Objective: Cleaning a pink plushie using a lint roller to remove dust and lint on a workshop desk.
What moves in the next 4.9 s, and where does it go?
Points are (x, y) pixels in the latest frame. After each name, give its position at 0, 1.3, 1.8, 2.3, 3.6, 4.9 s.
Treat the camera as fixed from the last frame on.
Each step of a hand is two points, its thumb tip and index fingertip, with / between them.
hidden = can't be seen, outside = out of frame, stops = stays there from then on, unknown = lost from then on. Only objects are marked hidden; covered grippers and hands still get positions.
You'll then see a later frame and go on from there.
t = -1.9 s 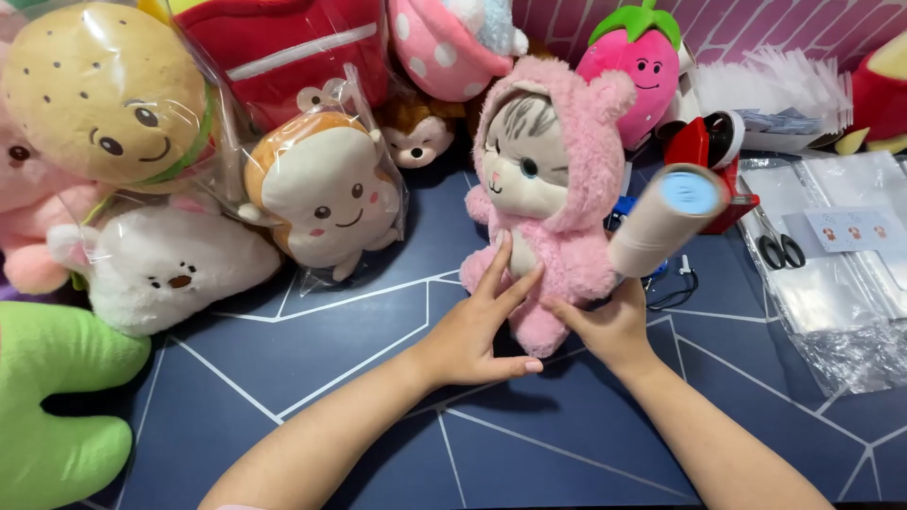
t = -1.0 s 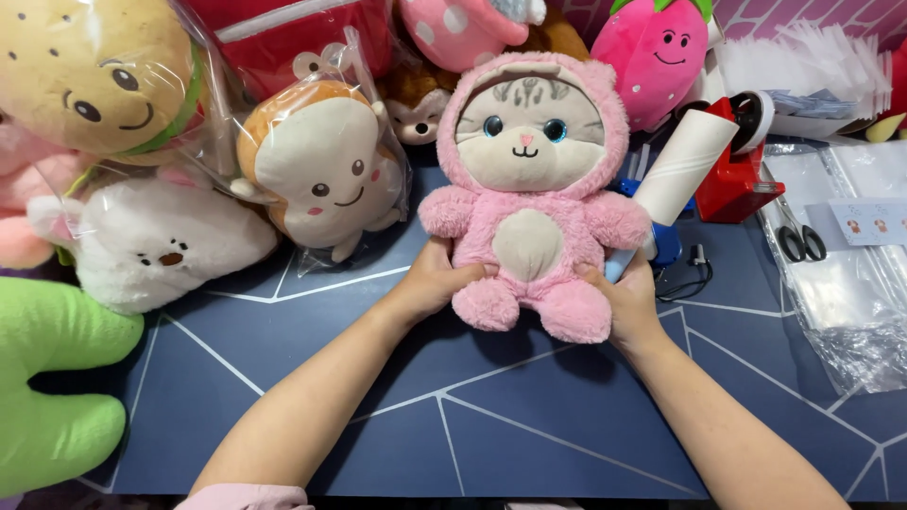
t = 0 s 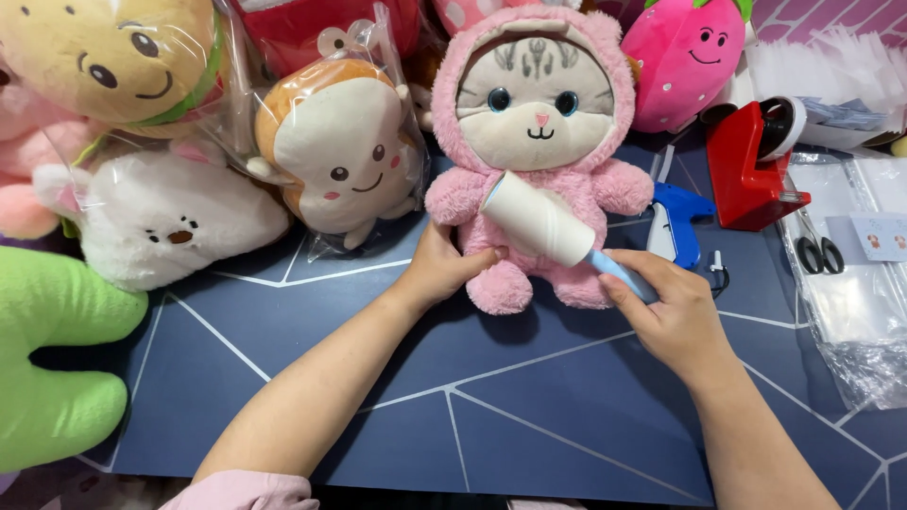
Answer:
pink hooded cat plushie: (536, 170) (537, 187) (539, 193) (541, 198) (535, 153) (521, 177)
lint roller with blue handle: (560, 235) (557, 251) (523, 268) (504, 289) (561, 201) (593, 166)
left hand: (503, 252)/(481, 192) (506, 279)/(479, 197) (512, 274)/(483, 211) (514, 245)/(487, 184) (491, 255)/(479, 185) (500, 249)/(480, 187)
right hand: (601, 277)/(602, 258) (598, 293)/(601, 269) (567, 310)/(573, 284) (556, 318)/(555, 295) (627, 280)/(617, 244) (657, 253)/(650, 221)

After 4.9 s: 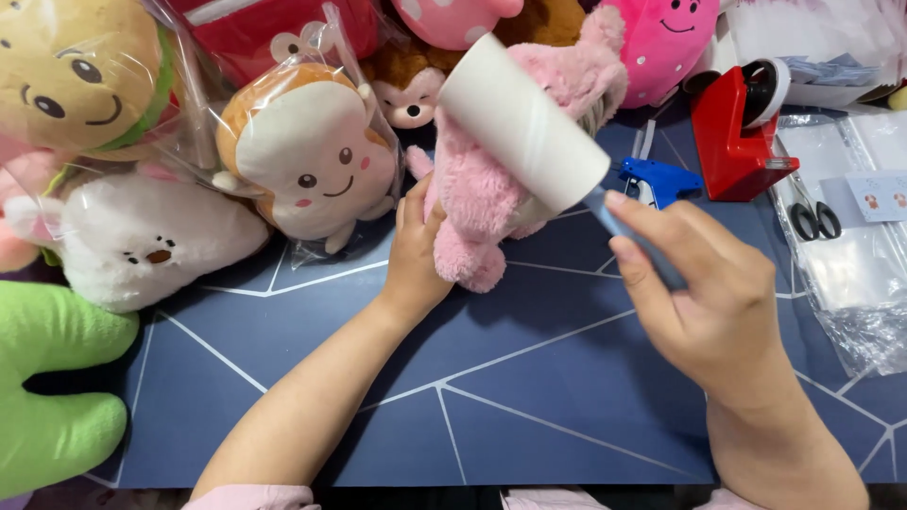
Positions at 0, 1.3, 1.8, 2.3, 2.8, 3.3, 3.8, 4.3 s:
lint roller with blue handle: (553, 153) (519, 156) (562, 121) (580, 219) (549, 253) (548, 250) (536, 239) (542, 215)
left hand: (483, 241)/(455, 181) (478, 246)/(446, 184) (473, 249)/(456, 192) (452, 240)/(446, 204) (442, 201)/(442, 172) (424, 199)/(437, 179) (407, 196)/(445, 178) (395, 192)/(438, 173)
right hand: (624, 237)/(615, 205) (581, 224)/(572, 195) (597, 202)/(596, 173) (624, 243)/(617, 250) (591, 266)/(602, 260) (589, 264)/(593, 257) (583, 273)/(574, 252) (592, 259)/(585, 236)

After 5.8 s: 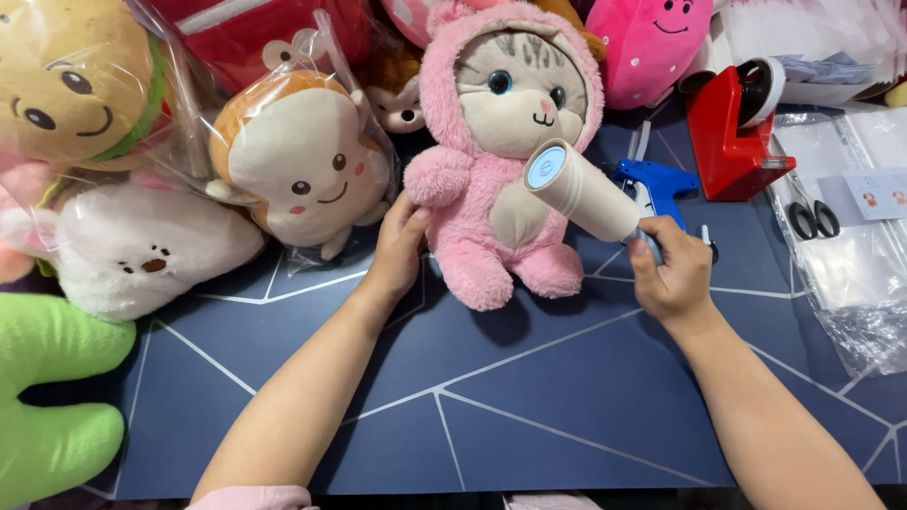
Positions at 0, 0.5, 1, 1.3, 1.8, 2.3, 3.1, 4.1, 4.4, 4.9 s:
pink hooded cat plushie: (503, 163) (502, 165) (496, 164) (498, 162) (502, 164) (499, 173) (499, 191) (463, 168) (470, 164) (471, 164)
lint roller with blue handle: (598, 204) (630, 205) (557, 249) (581, 202) (590, 204) (586, 209) (633, 199) (543, 231) (585, 179) (577, 180)
left hand: (428, 203)/(438, 174) (442, 220)/(433, 179) (438, 220)/(430, 176) (441, 221)/(432, 176) (445, 219)/(441, 184) (448, 225)/(445, 193) (499, 262)/(486, 206) (511, 245)/(460, 186) stops
right hand: (637, 241)/(629, 234) (663, 238)/(650, 224) (596, 257)/(598, 254) (618, 226)/(624, 223) (628, 227)/(636, 226) (626, 232)/(630, 234) (667, 219)/(673, 224) (583, 257)/(583, 256) (615, 225)/(615, 226) (607, 226)/(607, 223)

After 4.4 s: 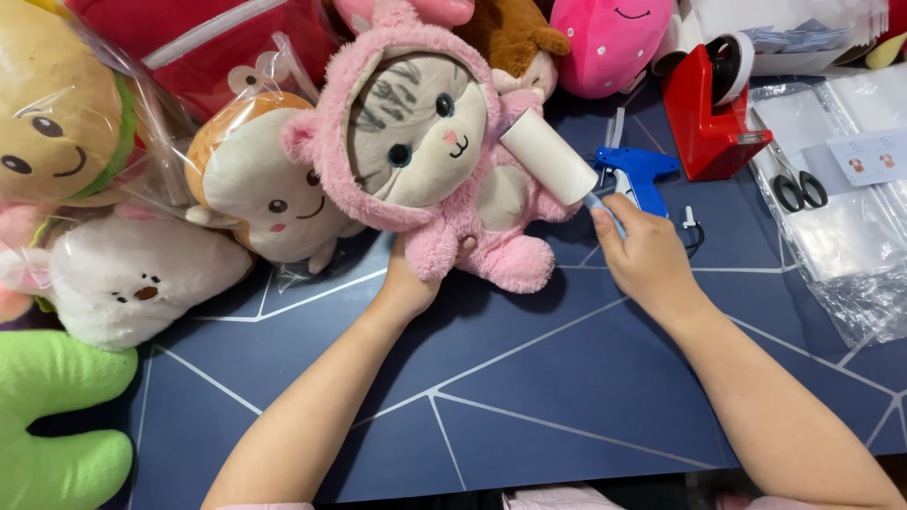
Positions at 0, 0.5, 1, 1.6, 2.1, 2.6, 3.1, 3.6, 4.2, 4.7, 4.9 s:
lint roller with blue handle: (563, 171) (555, 173) (557, 169) (589, 152) (575, 153) (560, 166) (551, 184) (567, 189) (575, 184) (563, 265) (532, 319)
left hand: (504, 247)/(446, 186) (501, 245)/(446, 186) (499, 247)/(451, 188) (491, 244)/(450, 185) (489, 243)/(452, 186) (482, 243)/(452, 188) (481, 241)/(453, 189) (479, 241)/(456, 190) (476, 242)/(460, 193) (461, 235)/(452, 190) (460, 235)/(450, 191)
right hand: (595, 215)/(598, 216) (588, 217)/(590, 213) (585, 213)/(591, 218) (610, 199)/(621, 196) (595, 202)/(605, 205) (583, 214)/(592, 222) (573, 236)/(578, 230) (577, 243)/(586, 251) (584, 235)/(600, 253) (601, 287)/(600, 291) (577, 331)/(570, 327)

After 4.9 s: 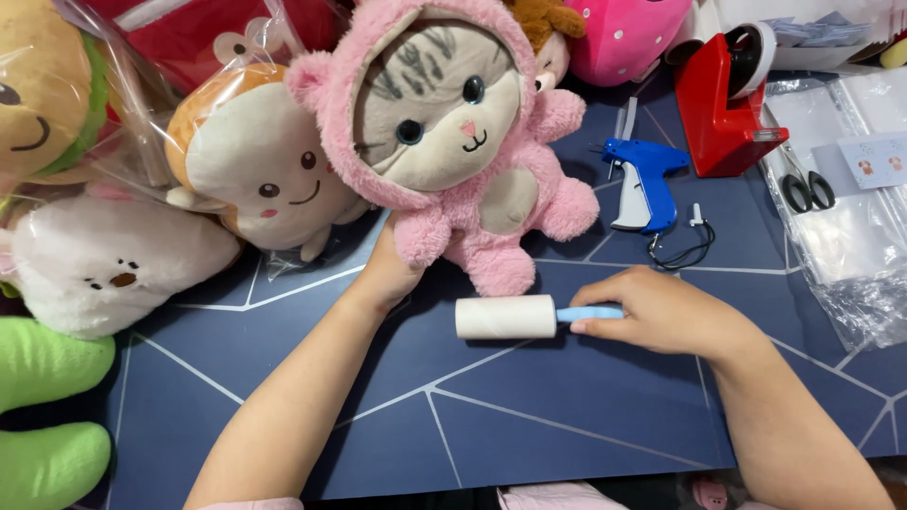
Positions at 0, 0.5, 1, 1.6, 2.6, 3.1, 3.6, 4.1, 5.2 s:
pink hooded cat plushie: (465, 163) (472, 168) (473, 168) (475, 167) (482, 161) (477, 154) (487, 181) (519, 198) (503, 222)
lint roller with blue handle: (533, 316) (543, 285) (520, 293) (511, 309) (545, 242) (546, 243) (648, 162) (648, 175) (610, 175)
left hand: (461, 227)/(451, 179) (449, 225)/(445, 179) (450, 221)/(449, 176) (447, 220)/(450, 176) (437, 214)/(436, 179) (425, 199)/(432, 175) (420, 200)/(446, 189) (466, 232)/(402, 198) (469, 241)/(405, 186)
right hand: (579, 329)/(571, 325) (583, 305)/(578, 302) (565, 313)/(552, 300) (558, 326)/(548, 317) (593, 251)/(586, 256) (590, 253)/(586, 262) (614, 230)/(620, 207) (600, 246)/(607, 230) (589, 258)/(579, 277)

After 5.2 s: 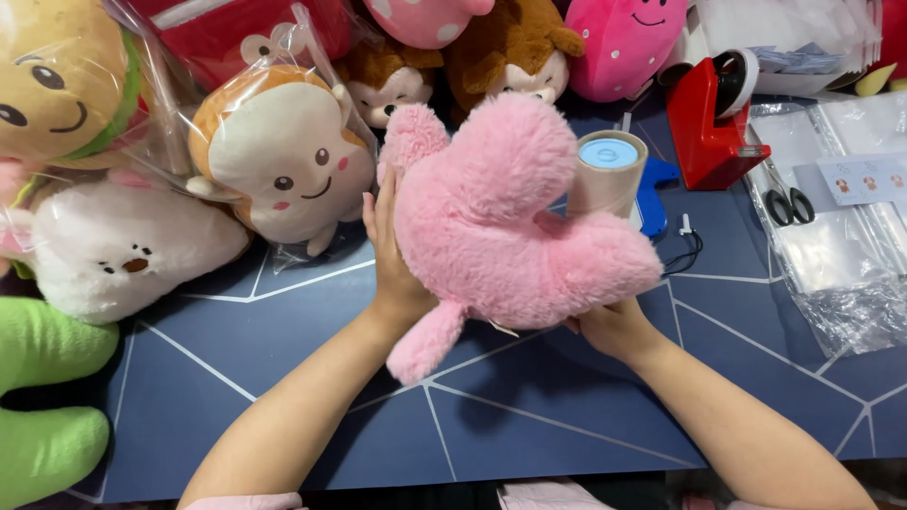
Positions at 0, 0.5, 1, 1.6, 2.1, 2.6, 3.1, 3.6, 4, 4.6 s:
pink hooded cat plushie: (503, 227) (469, 203) (486, 209) (496, 213) (504, 195) (500, 195) (484, 202) (480, 196) (477, 195) (501, 185)
lint roller with blue handle: (605, 187) (609, 239) (620, 275) (625, 285) (642, 244) (639, 189) (597, 224) (599, 213) (576, 243) (629, 197)
left hand: (471, 243)/(412, 188) (451, 225)/(402, 178) (446, 225)/(419, 184) (456, 221)/(426, 187) (450, 224)/(438, 178) (442, 215)/(430, 186) (463, 221)/(419, 206) (453, 217)/(413, 199) (450, 215)/(405, 196) (439, 214)/(431, 171)
right hand: (584, 265)/(574, 283) (636, 293)/(633, 262) (637, 352)/(648, 328) (636, 358)/(648, 333) (665, 315)/(671, 288) (654, 265)/(667, 239) (618, 291)/(627, 267) (619, 280)/(627, 255) (601, 301)/(606, 290) (646, 271)/(657, 248)

